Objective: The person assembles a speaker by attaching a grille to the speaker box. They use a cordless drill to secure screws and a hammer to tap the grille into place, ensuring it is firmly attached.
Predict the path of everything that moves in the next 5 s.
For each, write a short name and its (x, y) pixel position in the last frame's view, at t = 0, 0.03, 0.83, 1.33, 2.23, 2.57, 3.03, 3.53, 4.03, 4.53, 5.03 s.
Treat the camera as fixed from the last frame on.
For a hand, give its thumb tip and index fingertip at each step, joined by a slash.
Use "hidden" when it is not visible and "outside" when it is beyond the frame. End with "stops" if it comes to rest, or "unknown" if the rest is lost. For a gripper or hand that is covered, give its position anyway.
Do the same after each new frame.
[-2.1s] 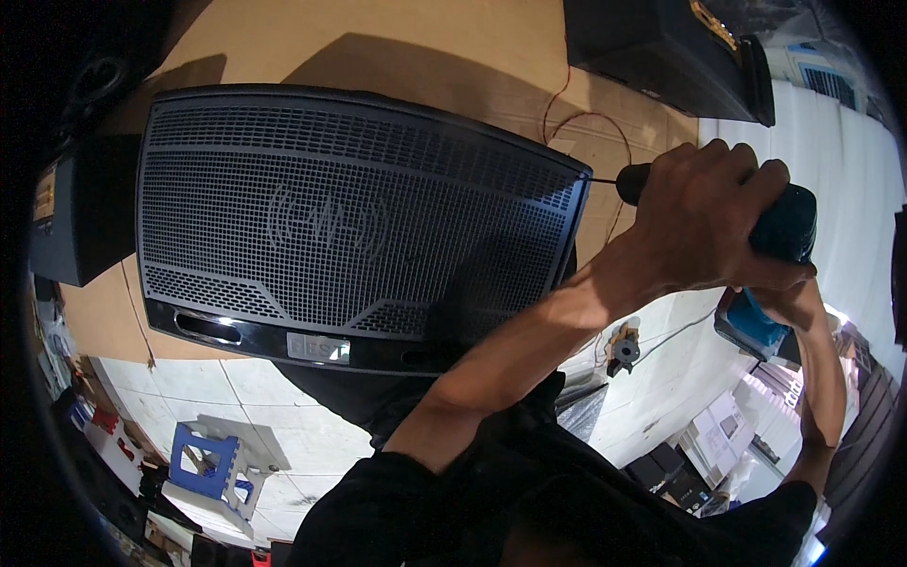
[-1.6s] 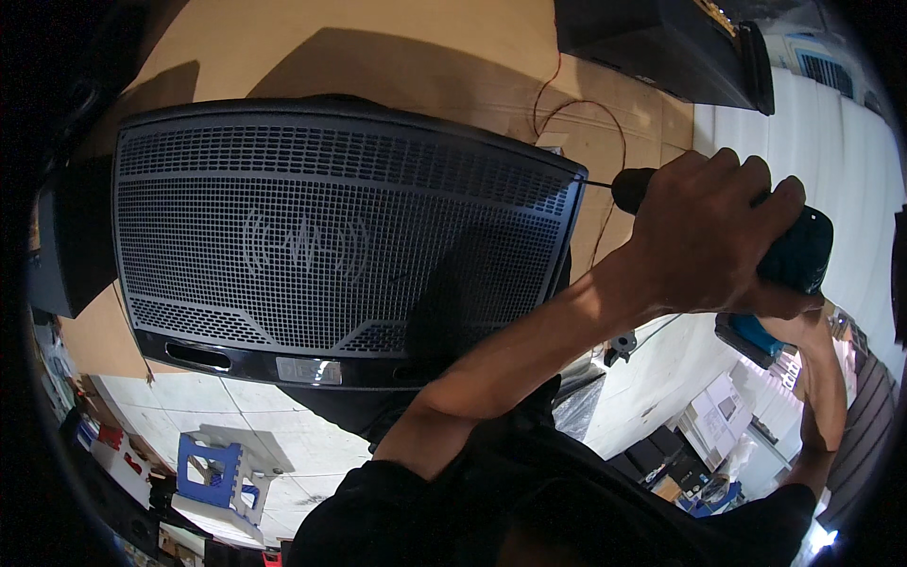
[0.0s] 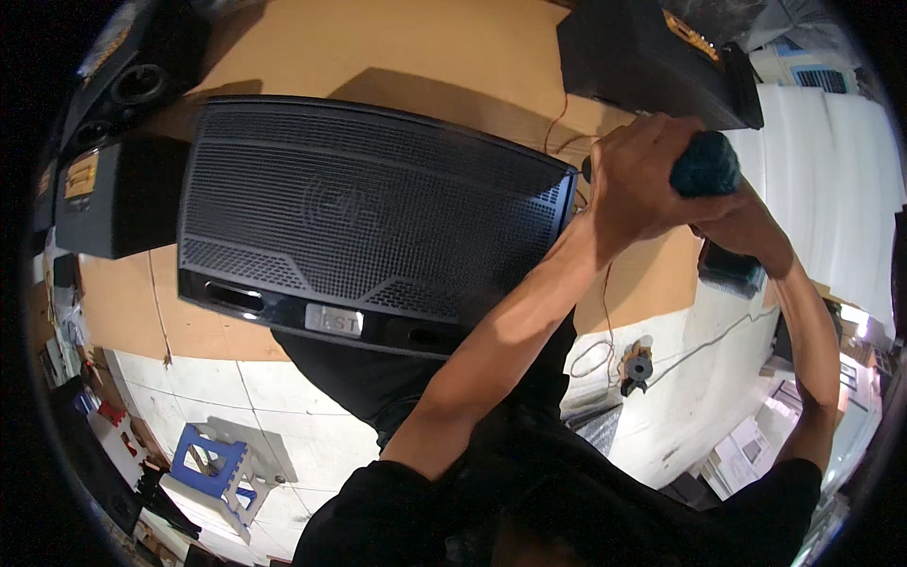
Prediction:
teal cordless drill: (694, 170) (691, 162) (667, 131) (704, 317) (602, 370) (457, 327) (179, 199) (159, 207) (106, 252) (108, 254) (99, 238)
small black screw: hidden hidden hidden (422, 252) (331, 359) (233, 304) (205, 239) (210, 231) (213, 226) (204, 244) hidden
left hand: (722, 199)/(691, 125) (718, 194)/(686, 120) (420, 235)/(417, 218) (416, 257)/(426, 243) (331, 369)/(345, 350) (231, 314)/(237, 289) (206, 242)/(197, 234) (214, 234)/(203, 227) (217, 230)/(205, 224) (202, 246)/(195, 221) (72, 247)/(84, 232)
right hand: (685, 214)/(682, 170) (679, 204)/(675, 163) (658, 173)/(662, 147) (676, 357)/(691, 314) (589, 417)/(577, 343) (442, 384)/(440, 314) (187, 244)/(201, 204) (170, 247)/(177, 207) (122, 290)/(121, 239) (128, 292)/(135, 253) (134, 274)/(135, 235)

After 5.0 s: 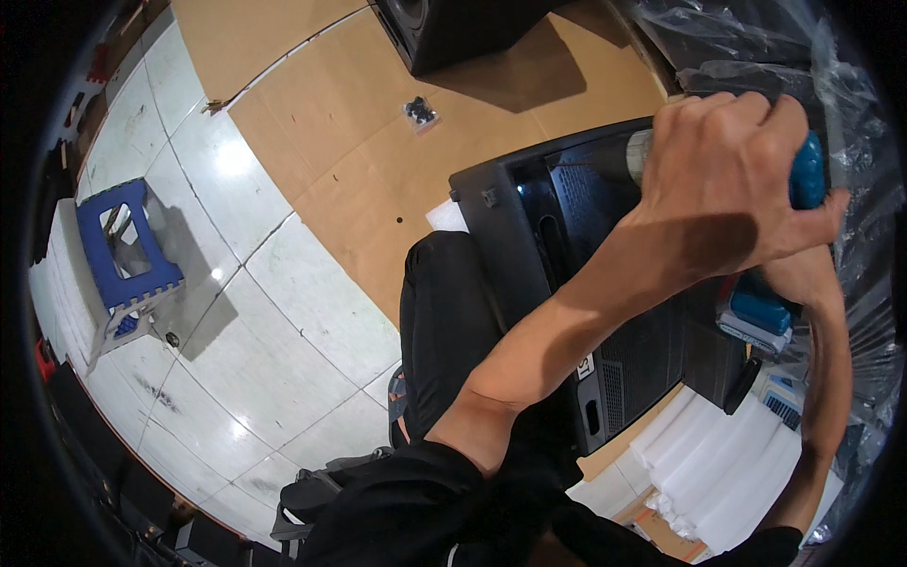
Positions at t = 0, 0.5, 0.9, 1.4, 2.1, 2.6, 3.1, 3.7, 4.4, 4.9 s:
teal cordless drill: (758, 184) (694, 170) (697, 176) (696, 176) (725, 137) (736, 450) (680, 493) (587, 497) (552, 500) (583, 504)
left hand: (807, 218)/(772, 162) (829, 246)/(786, 141) (828, 247)/(775, 175) (822, 247)/(778, 158) (520, 18)/(513, 4) (418, 123)/(416, 113) (573, 216)/(561, 194) (627, 346)/(625, 337) (610, 311)/(605, 307) (654, 373)/(655, 366)
right hand: (723, 238)/(724, 208) (713, 244)/(713, 218) (719, 260)/(719, 230) (718, 253)/(717, 221) (712, 199)/(712, 129) (724, 474)/(731, 439) (685, 492)/(678, 480) (594, 496)/(589, 489) (559, 499)/(553, 492) (590, 506)/(588, 493)

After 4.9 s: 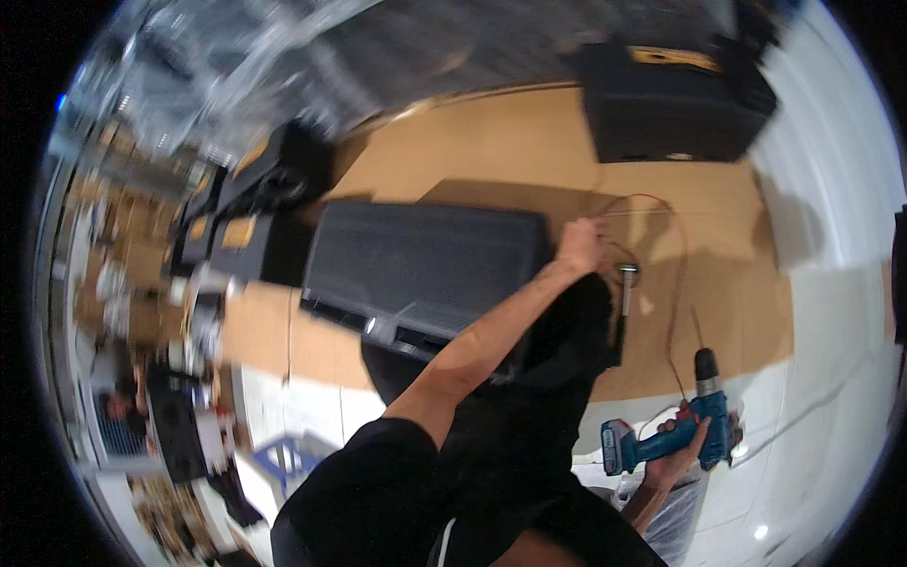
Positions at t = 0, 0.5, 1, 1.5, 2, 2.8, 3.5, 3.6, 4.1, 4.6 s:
teal cordless drill: (697, 422) (586, 386) (582, 387) (569, 365) (287, 164) (278, 172) (287, 172) (291, 163) (292, 174) (292, 175)
small black screw: hidden (427, 315) (388, 323) (378, 323) (293, 231) (318, 207) (320, 213) (301, 212) hidden hidden
left hand: (604, 233)/(600, 227) (433, 307)/(441, 298) (395, 322)/(400, 312) (384, 323)/(389, 316) (318, 221)/(309, 205) (333, 206)/(335, 197) (336, 210)/(334, 199) (296, 201)/(293, 191) (262, 155)/(255, 151) (262, 155)/(255, 151)
right hand: (709, 419)/(696, 404) (583, 406)/(575, 368) (571, 407)/(570, 361) (566, 387)/(556, 349) (282, 185)/(311, 180) (276, 190)/(285, 187) stops

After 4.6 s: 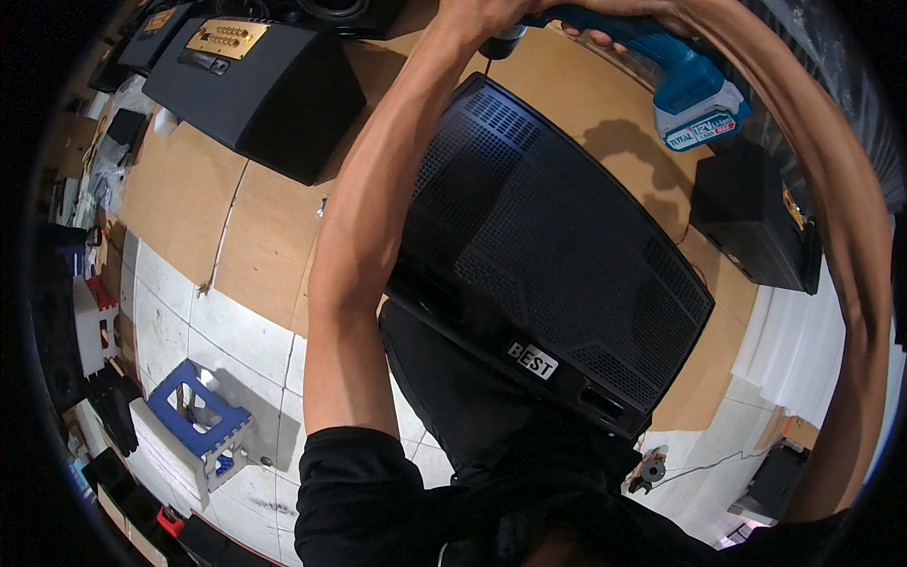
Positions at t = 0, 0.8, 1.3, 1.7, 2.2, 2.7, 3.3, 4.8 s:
teal cordless drill: (595, 23) (592, 26) (591, 29) (602, 33) outside (724, 438) (603, 438) hidden
right hand: (538, 8)/(546, 16) (533, 10)/(544, 17) (537, 13)/(539, 14) (546, 25)/(549, 27) outside (712, 432)/(714, 429) (601, 444)/(621, 429) (651, 390)/(671, 372)

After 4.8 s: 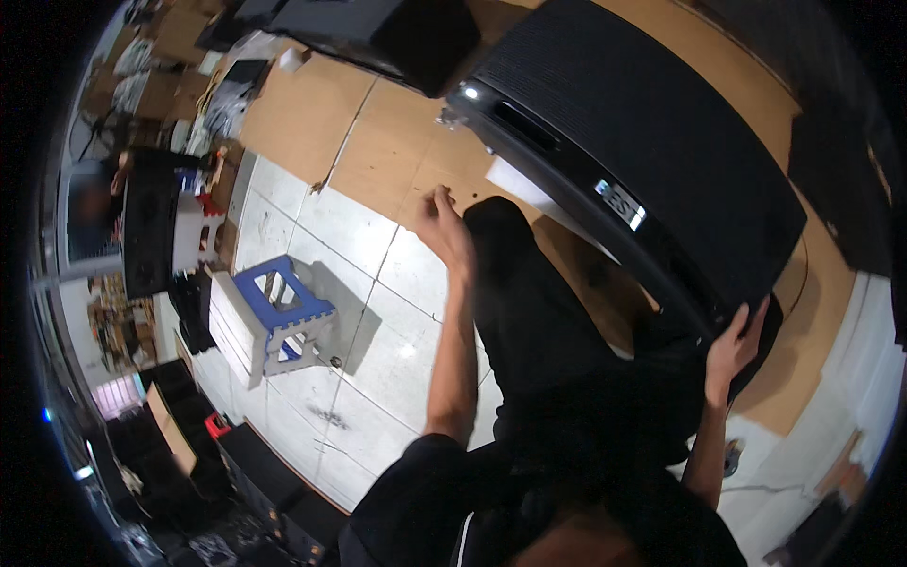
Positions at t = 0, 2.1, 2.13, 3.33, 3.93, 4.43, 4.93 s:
small clear plastic bag of black caps: (448, 118) (381, 243) (382, 244) (665, 250) (686, 265) (696, 274) (695, 265)
left hand: (449, 189)/(456, 191) (423, 254)/(396, 229) (427, 258)/(402, 230) (601, 262)/(620, 211) (633, 268)/(650, 222) (643, 274)/(660, 231) (651, 274)/(656, 222)
right hand: (748, 306)/(767, 294) (485, 196)/(489, 194) (487, 196)/(491, 195) (645, 213)/(621, 223) (674, 238)/(657, 236) (685, 249)/(664, 239) (723, 240)/(690, 242)

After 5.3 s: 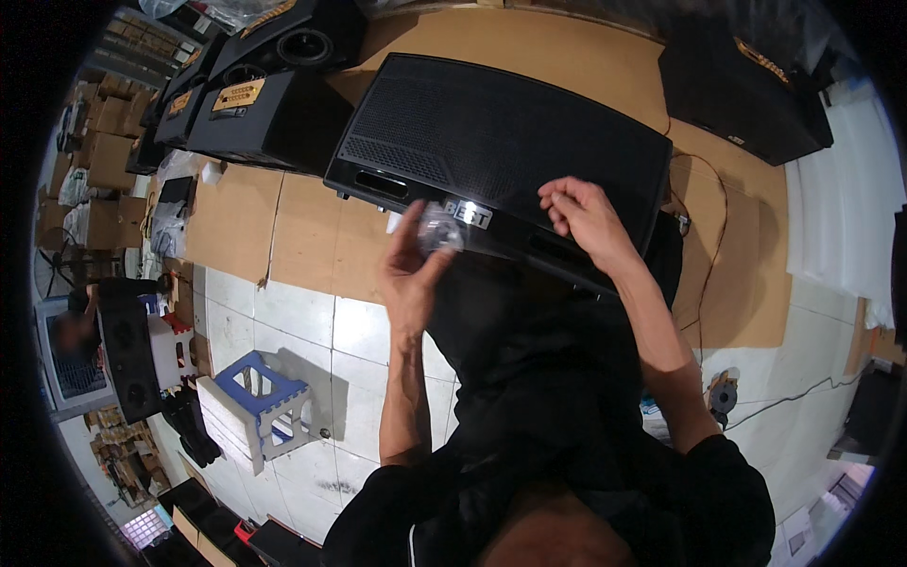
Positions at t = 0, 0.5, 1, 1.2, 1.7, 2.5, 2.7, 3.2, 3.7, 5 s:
small clear plastic bag of black caps: (439, 231) (375, 276) hidden hidden hidden hidden hidden hidden hidden hidden
soft-faced hammer with steel shaft: hidden hidden (687, 244) (687, 244) (674, 245) (723, 292) (720, 296) (724, 285) (724, 280) (757, 268)
bunch of small black caps: (553, 207) (553, 144) hidden hidden hidden (546, 151) stops
small black cap: hidden hidden hidden hidden hidden (620, 240) (619, 254) (619, 260) (617, 263) hidden
left hand: (451, 245)/(424, 203) (380, 269)/(371, 267) (393, 256)/(388, 255) (372, 258)/(371, 262) (320, 238)/(314, 244) (611, 238)/(612, 231) (614, 255)/(618, 248) stops
right hand: (561, 189)/(549, 192) (577, 164)/(567, 142) (716, 309)/(721, 300) (678, 355)/(680, 350) (664, 288)/(670, 284) (686, 315)/(682, 319) (681, 323)/(676, 327) (683, 316)/(677, 323) (681, 315)/(674, 322) (706, 305)/(706, 304)

